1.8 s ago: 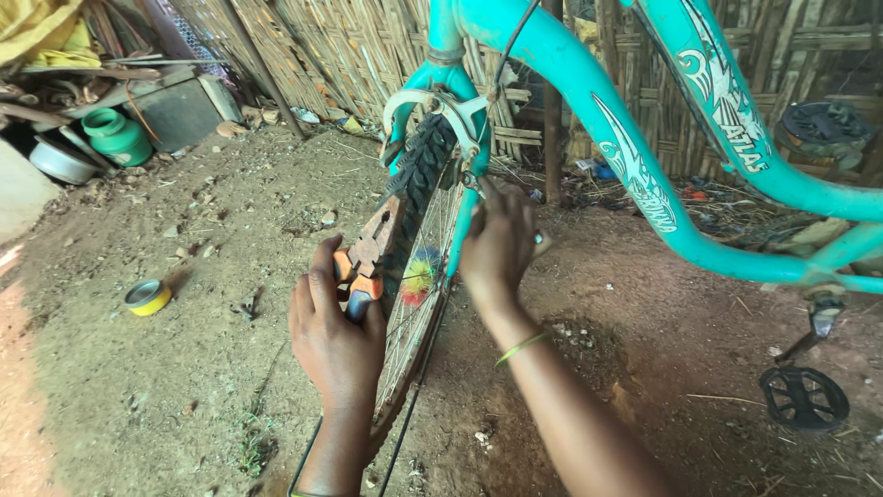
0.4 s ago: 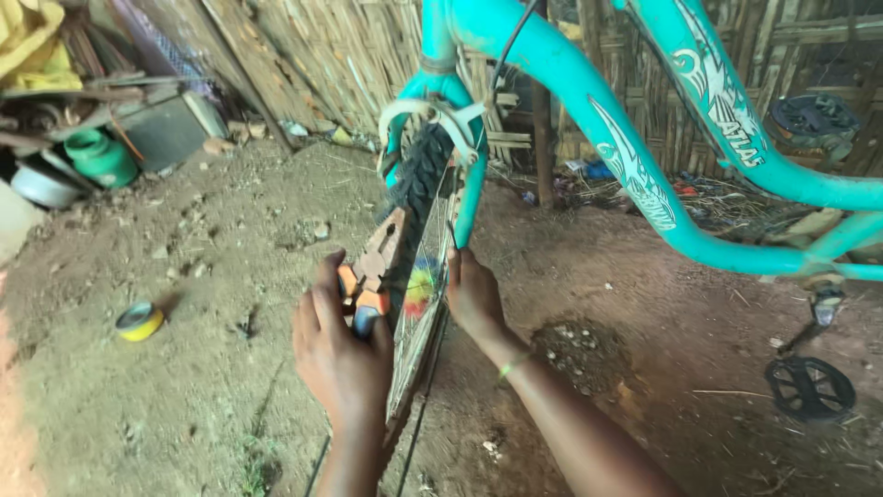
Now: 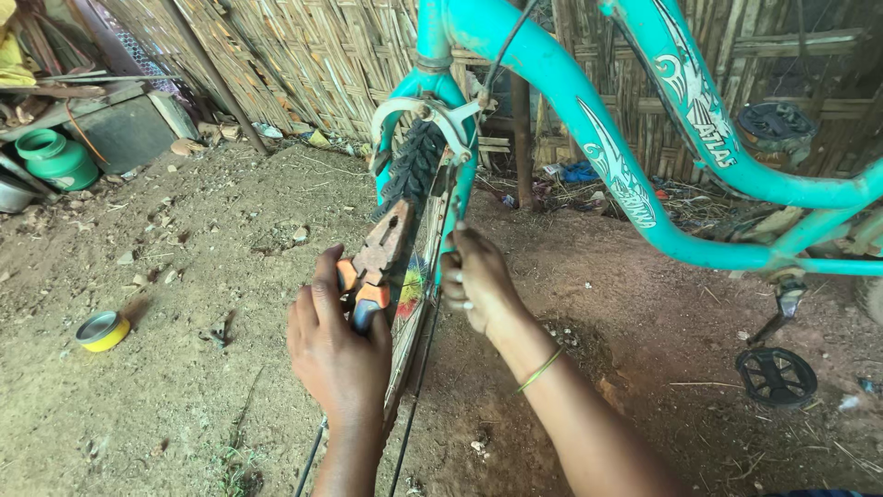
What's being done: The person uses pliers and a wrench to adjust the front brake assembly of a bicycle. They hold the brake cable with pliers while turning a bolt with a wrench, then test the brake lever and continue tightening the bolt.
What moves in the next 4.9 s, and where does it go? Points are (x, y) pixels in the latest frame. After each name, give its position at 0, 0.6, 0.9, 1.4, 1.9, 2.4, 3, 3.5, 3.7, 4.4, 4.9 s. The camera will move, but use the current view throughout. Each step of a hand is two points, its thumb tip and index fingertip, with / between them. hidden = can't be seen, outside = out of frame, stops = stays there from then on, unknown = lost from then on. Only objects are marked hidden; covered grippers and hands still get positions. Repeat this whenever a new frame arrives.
small silver wrench: (459, 237) (440, 216) (443, 214) (443, 206) (444, 207) (444, 206) (540, 232) (533, 219) (516, 220) (484, 231) (472, 209)
right hand: (462, 226)/(450, 249) (439, 212)/(435, 228) (441, 209)/(435, 226) (441, 201)/(437, 220) (444, 199)/(441, 222) (441, 207)/(433, 224) (530, 221)/(515, 220) (532, 210)/(519, 201) (554, 220)/(524, 233) (484, 235)/(470, 231) (477, 222)/(472, 192)

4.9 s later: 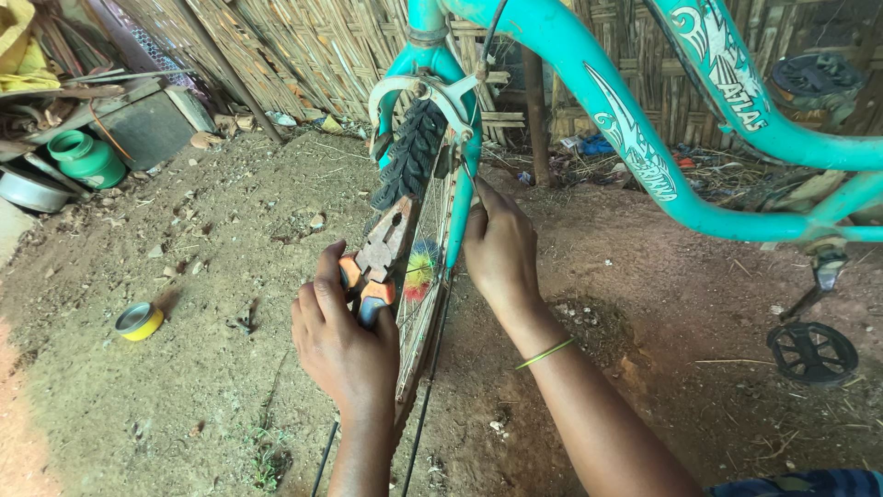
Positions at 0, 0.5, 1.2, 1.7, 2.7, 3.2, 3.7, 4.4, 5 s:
small silver wrench: (476, 193) (454, 209) (450, 209) (451, 198) (454, 192) (456, 274) (505, 232) (491, 212) (451, 205)
right hand: (481, 207)/(475, 176) (442, 225)/(454, 184) (442, 213)/(446, 179) (452, 217)/(448, 185) (462, 203)/(466, 161) (447, 267)/(439, 271) (525, 210)/(490, 203) (488, 217)/(481, 195) (443, 223)/(450, 184)

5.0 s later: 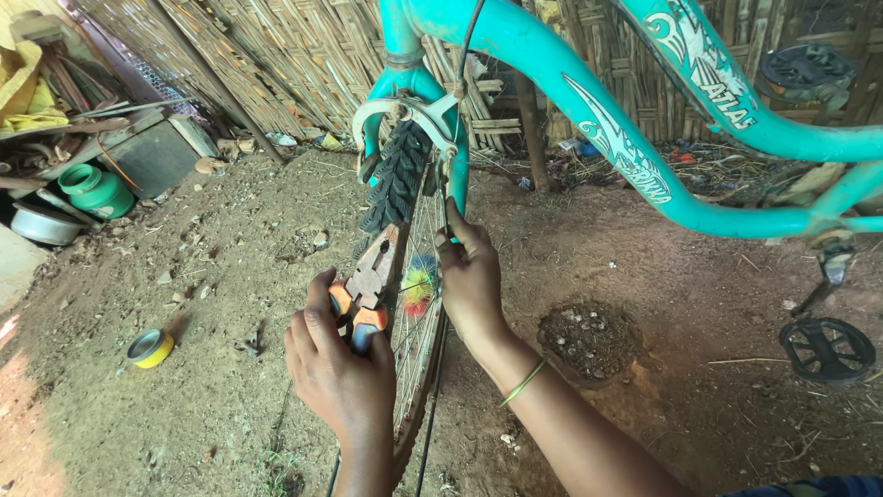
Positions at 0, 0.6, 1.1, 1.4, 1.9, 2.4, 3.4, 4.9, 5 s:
pliers with orange and blue handles: (366, 287) (365, 290) (366, 293) (368, 295) (372, 296) (368, 296) (372, 295) (377, 305) (374, 303)
left hand: (359, 334)/(323, 274) (360, 335)/(323, 273) (360, 336)/(323, 277) (361, 336)/(326, 280) (363, 337)/(329, 281) (362, 338)/(328, 286) (366, 337)/(325, 293) (371, 345)/(331, 305) (373, 340)/(330, 303)
right hand: (438, 240)/(442, 200) (435, 242)/(447, 204) (432, 224)/(437, 197) (437, 217)/(424, 208) (439, 209)/(428, 224) (445, 206)/(450, 248) (446, 212)/(446, 237) (441, 211)/(442, 211) (442, 216)/(439, 217)

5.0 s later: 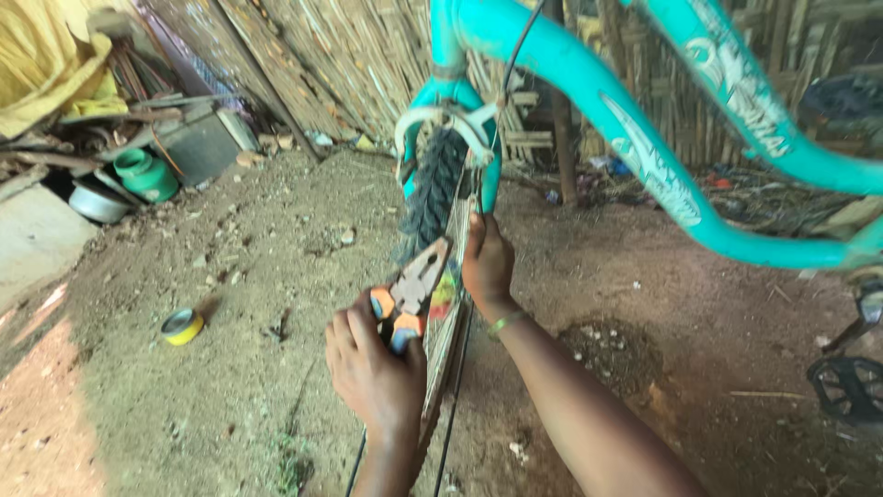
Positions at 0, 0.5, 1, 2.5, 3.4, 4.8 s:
small silver wrench: (475, 210) (489, 221) (492, 223) (478, 200) (475, 197) (529, 182)
right hand: (476, 219)/(472, 220) (487, 218)/(473, 253) (492, 228)/(485, 243) (476, 207)/(464, 218) (472, 207)/(460, 222) (537, 183)/(529, 174)

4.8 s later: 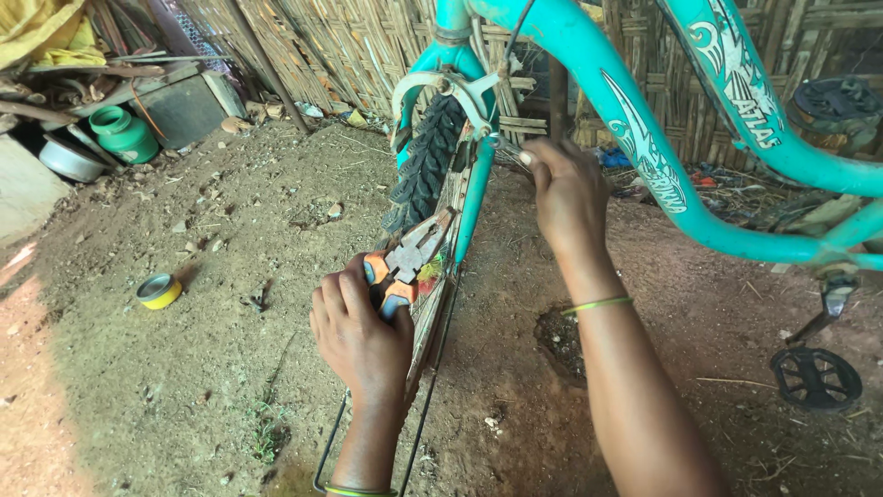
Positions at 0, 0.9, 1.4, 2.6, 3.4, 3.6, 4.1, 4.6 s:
small silver wrench: (524, 157) (516, 134) (511, 131) (507, 141) (507, 144) (502, 150) (478, 242) (528, 153)
right hand: (532, 159)/(525, 149) (523, 131)/(516, 130) (520, 128)/(531, 141) (519, 134)/(521, 144) (509, 145)/(513, 147) (517, 162)/(516, 154) (482, 259)/(470, 237) (546, 163)/(530, 141)

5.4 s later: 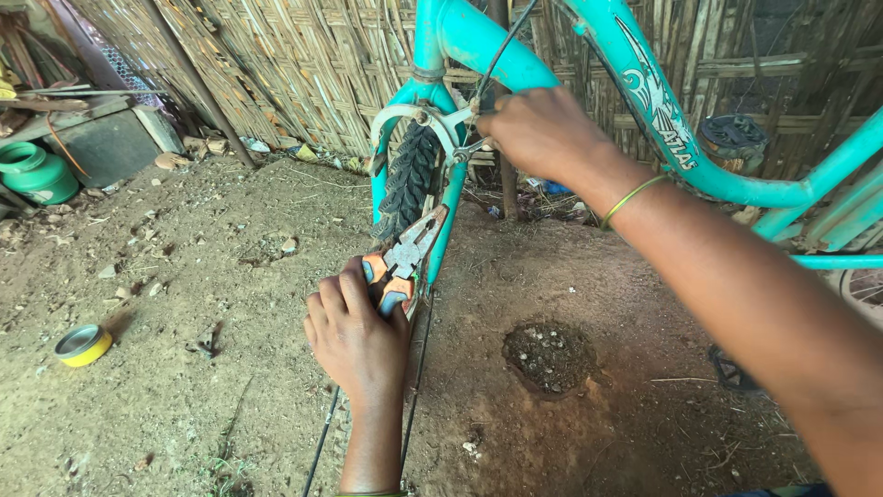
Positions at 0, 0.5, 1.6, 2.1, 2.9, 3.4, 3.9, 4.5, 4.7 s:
small silver wrench: (484, 141) (480, 141) (492, 157) (485, 166) (491, 161) (489, 167) (493, 164) (488, 187) (482, 193)
right hand: (506, 134)/(493, 134) (495, 131)/(497, 137) (477, 160)/(506, 159) (471, 169)/(497, 168) (482, 166)/(504, 169) (486, 173)/(501, 168) (494, 170)/(504, 167) (506, 196)/(502, 187) (503, 215)/(496, 193)

